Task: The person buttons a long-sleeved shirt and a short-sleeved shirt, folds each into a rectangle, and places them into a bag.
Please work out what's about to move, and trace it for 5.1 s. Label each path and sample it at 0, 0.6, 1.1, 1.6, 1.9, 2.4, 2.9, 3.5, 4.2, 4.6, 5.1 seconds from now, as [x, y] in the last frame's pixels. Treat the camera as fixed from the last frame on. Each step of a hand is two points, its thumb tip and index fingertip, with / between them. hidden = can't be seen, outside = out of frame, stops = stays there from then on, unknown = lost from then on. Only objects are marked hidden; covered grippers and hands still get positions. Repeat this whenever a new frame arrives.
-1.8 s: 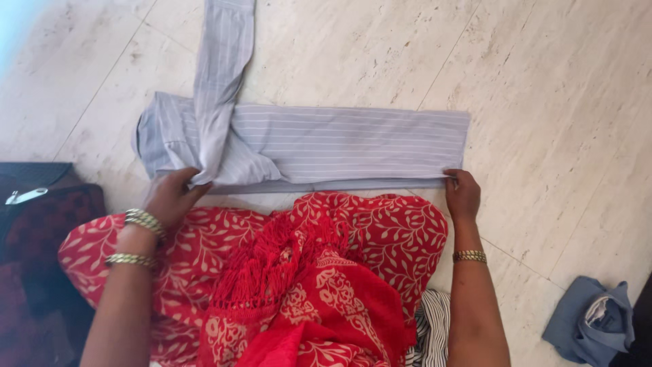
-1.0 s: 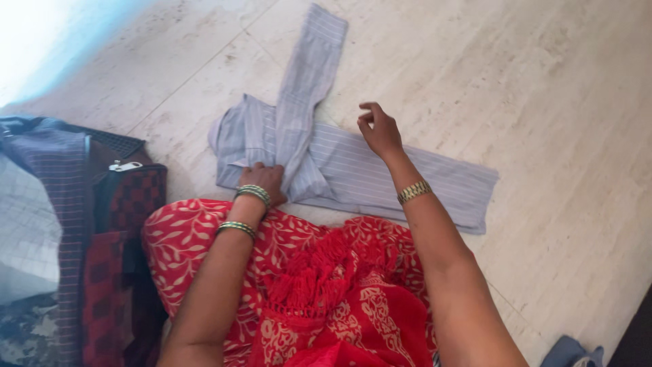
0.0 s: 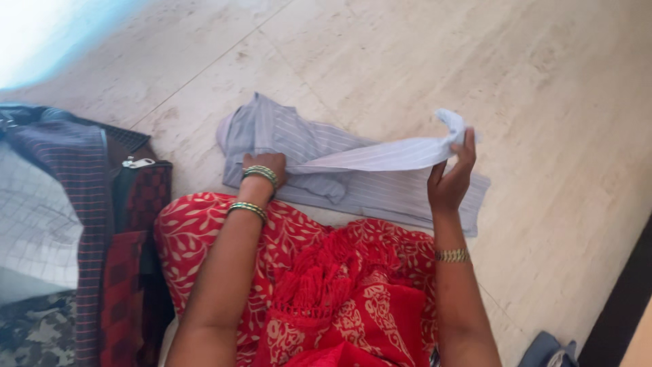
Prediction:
grey striped long-sleeved shirt: [336, 173] [355, 170] [357, 171] [369, 178] [366, 183] [346, 168] [348, 169] [357, 155] stops
left hand: [279, 173]/[279, 166] [276, 180]/[277, 171] [291, 180]/[293, 168] [275, 164]/[276, 156] [272, 160]/[272, 155] [300, 153]/[305, 141] [305, 194]/[317, 147] [333, 178]/[335, 145] [310, 142]/[292, 111] stops
right hand: [444, 155]/[453, 144] [466, 205]/[473, 202] [456, 196]/[461, 197] [507, 222]/[515, 213] [557, 234]/[560, 241] [458, 194]/[470, 186] [468, 200]/[483, 195] [384, 163]/[404, 148] [325, 145]/[346, 123] [367, 139]/[389, 121] [432, 148]/[452, 137]

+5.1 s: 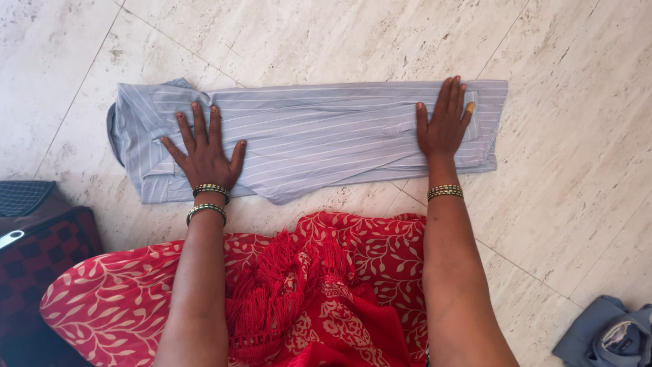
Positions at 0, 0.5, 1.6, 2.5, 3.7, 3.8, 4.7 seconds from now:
grey striped long-sleeved shirt: [306, 138] [306, 138] [306, 138] [306, 138] [306, 138] [306, 138] [328, 137]
left hand: [244, 139]/[214, 108] [247, 139]/[215, 107] [246, 136]/[218, 101] [280, 124]/[258, 86] [278, 126]/[258, 89] [279, 130]/[258, 93] [328, 151]/[321, 114]
right hand: [420, 103]/[450, 80] [442, 102]/[472, 80] [332, 117]/[360, 83] [399, 111]/[430, 85] [438, 128]/[470, 107] [438, 131]/[471, 110] [499, 154]/[506, 153]

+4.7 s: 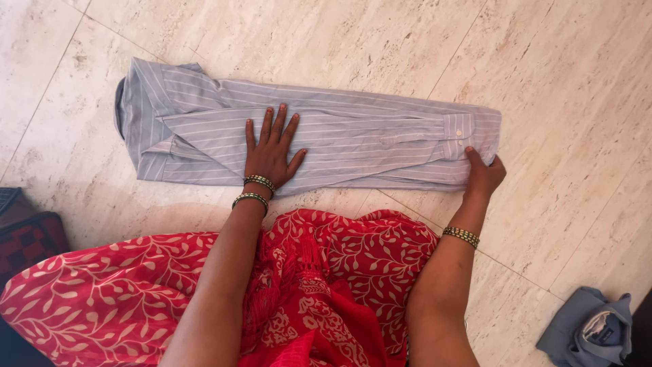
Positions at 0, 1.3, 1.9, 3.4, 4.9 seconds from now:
grey striped long-sleeved shirt: [304, 137] [270, 133] [268, 132] [245, 138] [239, 136]
left hand: [304, 149]/[295, 114] [305, 148]/[296, 114] [303, 147]/[294, 112] [310, 132]/[304, 120] [310, 139]/[301, 105]
right hand: [469, 148]/[477, 146] [345, 124]/[372, 94] [419, 124]/[449, 115] [327, 134]/[339, 107] [310, 126]/[324, 97]

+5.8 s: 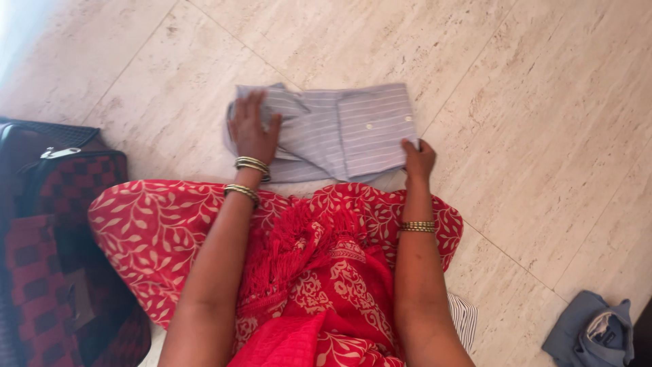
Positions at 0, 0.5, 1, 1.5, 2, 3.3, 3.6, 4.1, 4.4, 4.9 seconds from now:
grey striped long-sleeved shirt: [321, 135] [302, 135] [292, 128] [290, 116] [290, 116] [321, 138] [319, 141] stops
left hand: [282, 121]/[267, 100] [268, 133]/[252, 116] [290, 121]/[282, 96] [284, 109]/[269, 79] [286, 103]/[263, 73] [300, 164]/[303, 144] [292, 175]/[296, 165] [299, 176]/[295, 172] [300, 181]/[297, 176] [305, 182]/[303, 177]
right hand: [404, 140]/[406, 138] [276, 182]/[282, 147] [306, 126]/[312, 98] [298, 112]/[309, 81] [295, 100]/[301, 67] [333, 188]/[333, 159] [332, 192]/[333, 165] [320, 197]/[333, 169] [318, 198]/[332, 170] [320, 198]/[330, 174]

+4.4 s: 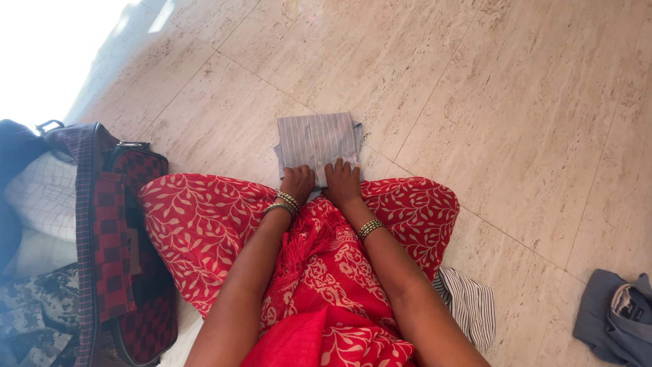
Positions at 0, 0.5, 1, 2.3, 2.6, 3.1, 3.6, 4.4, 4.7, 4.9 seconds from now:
left hand: [308, 181]/[304, 178] [312, 181]/[310, 177] [320, 181]/[318, 179] [293, 148]/[282, 141] [302, 156]/[286, 155] [315, 153]/[311, 147] [317, 161]/[319, 151] [318, 156]/[315, 147] [312, 151]/[300, 130] [314, 155]/[313, 135]
right hand: [323, 194]/[331, 167] [325, 194]/[330, 169] [327, 197]/[331, 174] [347, 149]/[355, 137] [333, 150]/[347, 142] [332, 153]/[354, 130] [337, 157]/[348, 147] [326, 163]/[320, 151] [327, 169]/[318, 145] [324, 168]/[319, 145]

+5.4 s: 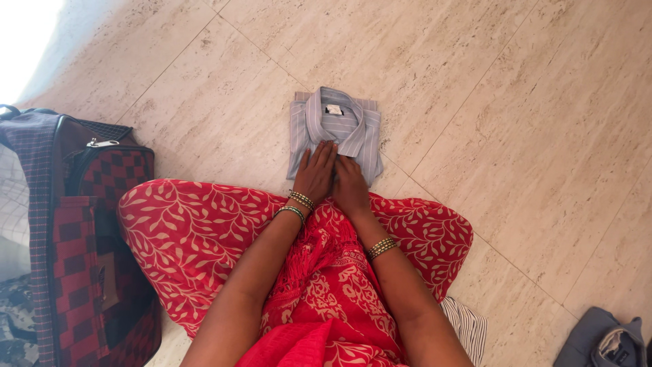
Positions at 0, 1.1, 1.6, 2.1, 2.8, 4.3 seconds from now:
left hand: [331, 169]/[333, 144] [328, 138]/[326, 117] [321, 134]/[323, 112] [323, 133]/[318, 130] [330, 123]/[327, 100] [332, 155]/[328, 129]
right hand: [339, 178]/[338, 158] [336, 143]/[350, 118] [331, 136]/[353, 113] [336, 131]/[353, 109] [336, 118]/[340, 100] [339, 146]/[346, 123]

